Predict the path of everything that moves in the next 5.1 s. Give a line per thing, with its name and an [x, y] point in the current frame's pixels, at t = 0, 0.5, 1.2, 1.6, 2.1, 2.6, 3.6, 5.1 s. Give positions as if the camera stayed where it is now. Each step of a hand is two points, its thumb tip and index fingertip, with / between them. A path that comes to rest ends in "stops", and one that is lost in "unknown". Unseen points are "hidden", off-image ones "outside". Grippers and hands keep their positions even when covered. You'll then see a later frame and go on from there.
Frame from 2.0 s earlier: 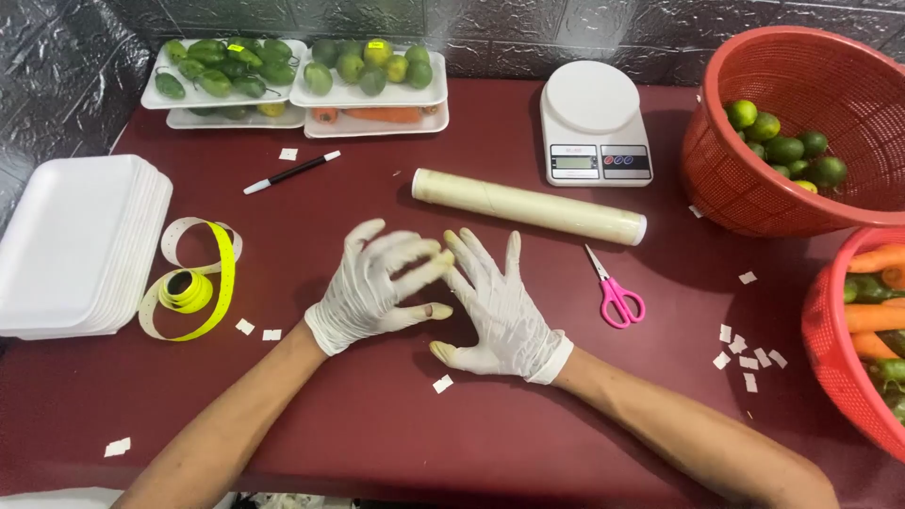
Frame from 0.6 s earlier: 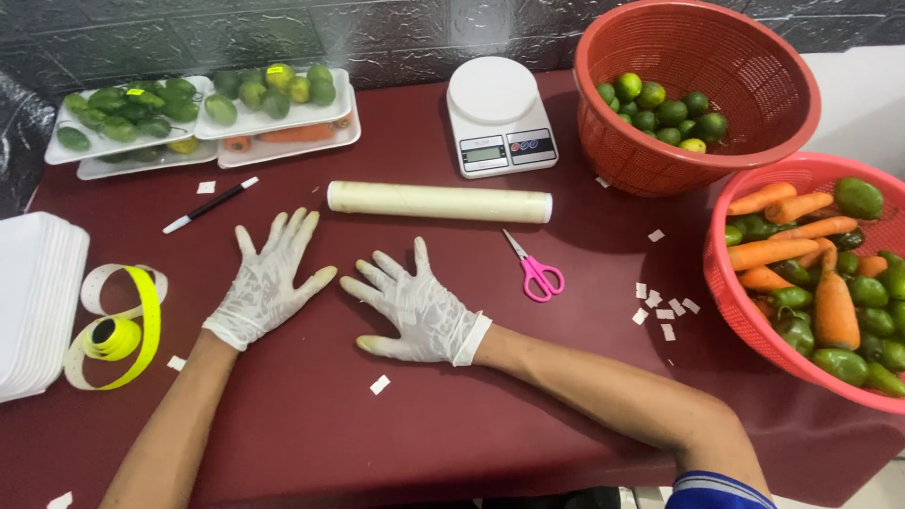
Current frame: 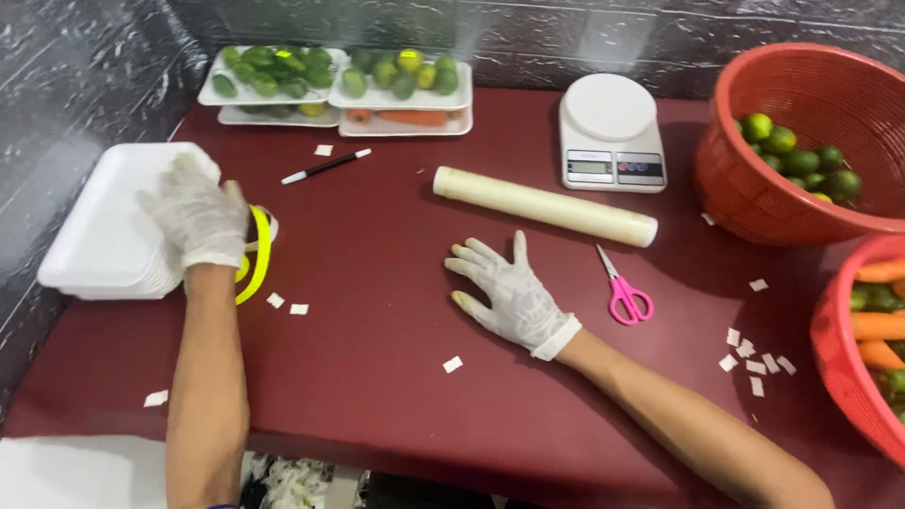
white foam tray: [110, 215] [123, 209] [149, 161] [332, 150] [459, 273] [468, 291] [456, 312] [496, 299]
roll of cling film: [544, 206] [544, 206] [544, 206] [544, 206] [545, 208] [533, 203] [427, 203] [331, 183]
left hand: [228, 182]/[182, 159] [195, 191]/[177, 189] [193, 155]/[199, 147] [369, 189]/[364, 164] [475, 335]/[490, 311] [457, 281]/[467, 247] [366, 210]/[382, 175] [442, 274]/[455, 232]
right hand: [457, 295]/[448, 264] [456, 296]/[448, 265] [456, 296]/[448, 264] [470, 277]/[463, 253] [551, 207]/[560, 177] [562, 234]/[558, 190] [484, 284]/[477, 268] [626, 208]/[646, 167]

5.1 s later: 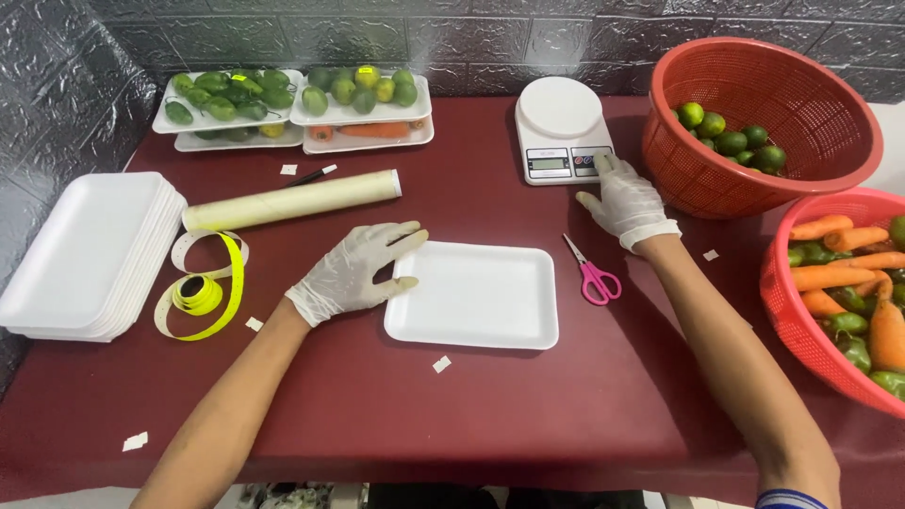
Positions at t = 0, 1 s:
white foam tray: [471, 294] [486, 273]
right hand: [582, 200]/[595, 160] [601, 296]/[592, 261]

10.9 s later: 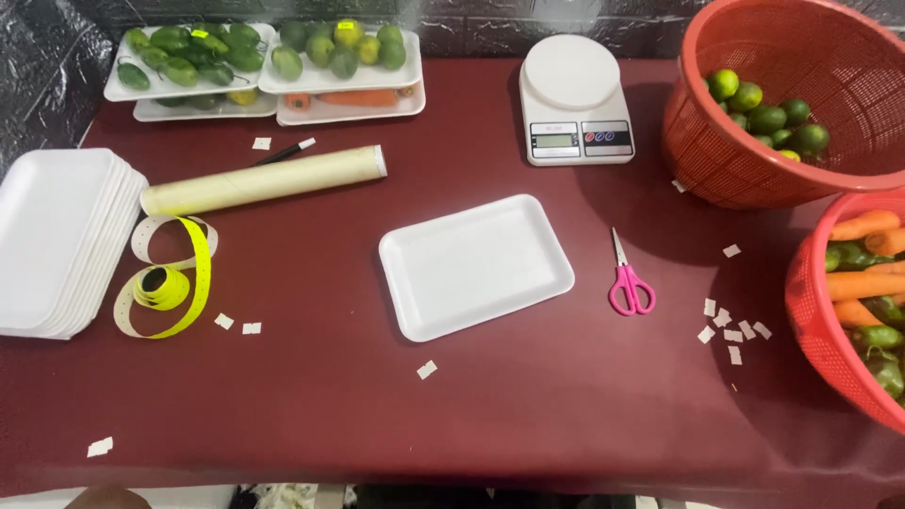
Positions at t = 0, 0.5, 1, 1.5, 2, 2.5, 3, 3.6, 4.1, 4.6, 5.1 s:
white foam tray: [477, 266] [477, 266] [470, 255] [437, 208] [423, 160] [414, 140] [427, 146] [476, 185] [510, 170] stops
white digital kitchen scale: [575, 103] [575, 103] [575, 103] [575, 96] [567, 102] [521, 165] [498, 221] [506, 232] stops

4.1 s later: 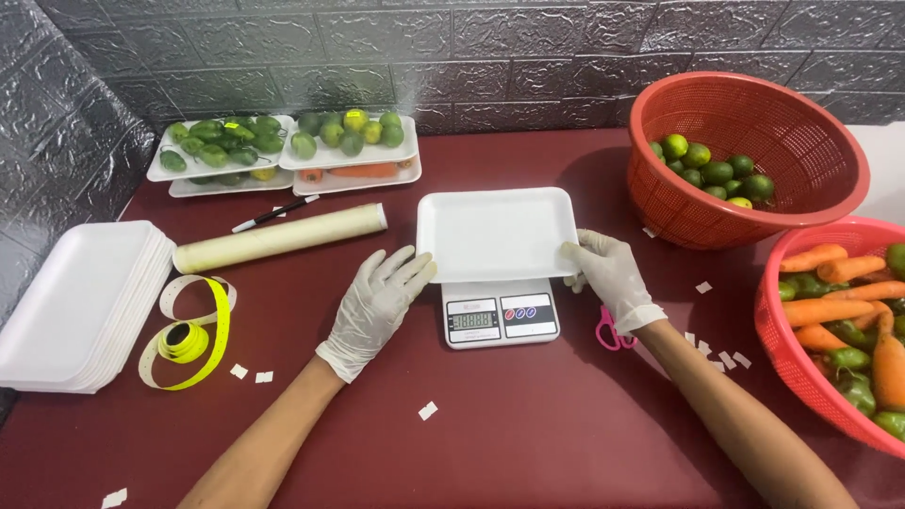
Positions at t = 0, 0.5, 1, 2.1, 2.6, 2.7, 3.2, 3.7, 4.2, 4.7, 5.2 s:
left hand: [413, 296]/[433, 267] [421, 292]/[432, 268] [420, 286]/[419, 251] [422, 293]/[421, 250] [422, 291]/[406, 242] [422, 294]/[393, 243] [428, 316]/[351, 219] [400, 281]/[374, 302] [378, 273]/[390, 284] [391, 280]/[390, 264] [396, 283]/[394, 285]
right hand: [563, 251]/[559, 244] [556, 247]/[552, 242] [594, 233]/[578, 223] [540, 319]/[542, 318] [541, 323]/[542, 318] [541, 323]/[539, 317] [525, 337]/[576, 265] [522, 358]/[559, 237] [542, 292]/[565, 283] [542, 286]/[547, 263] [546, 285]/[548, 263]

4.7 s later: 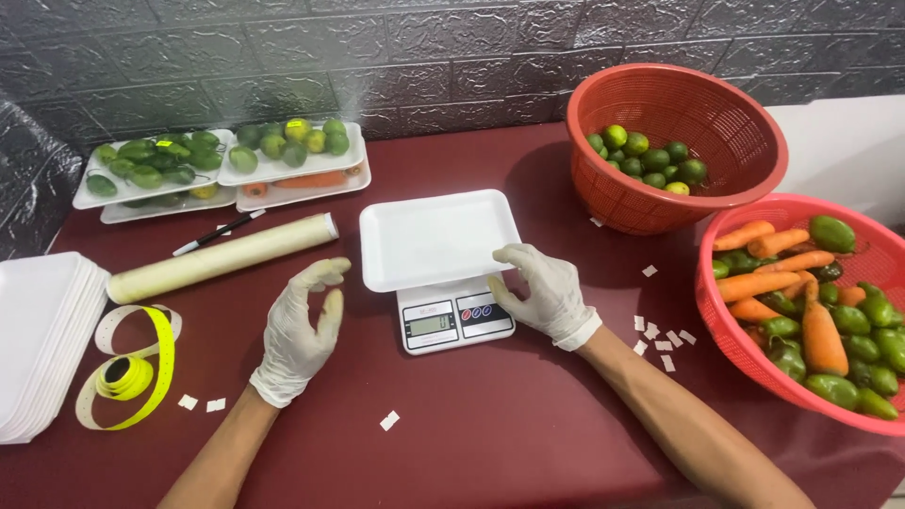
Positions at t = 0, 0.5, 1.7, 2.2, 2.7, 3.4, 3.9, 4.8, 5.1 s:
green pepper: [831, 233] [831, 233] [828, 235] [829, 213] [558, 210] [403, 214] [395, 223] stops
left hand: [339, 289]/[336, 272] [345, 291]/[342, 293] [352, 327]/[362, 326] [356, 330]/[366, 330] [358, 329]/[362, 327] [361, 320]/[351, 302] stops
right hand: [495, 280]/[497, 257] [499, 279]/[497, 257] [820, 247]/[840, 243] [814, 227]/[842, 200] [561, 229]/[555, 187] [410, 223]/[396, 197] [395, 227]/[382, 204] [630, 238]/[624, 215] [755, 266]/[752, 252]

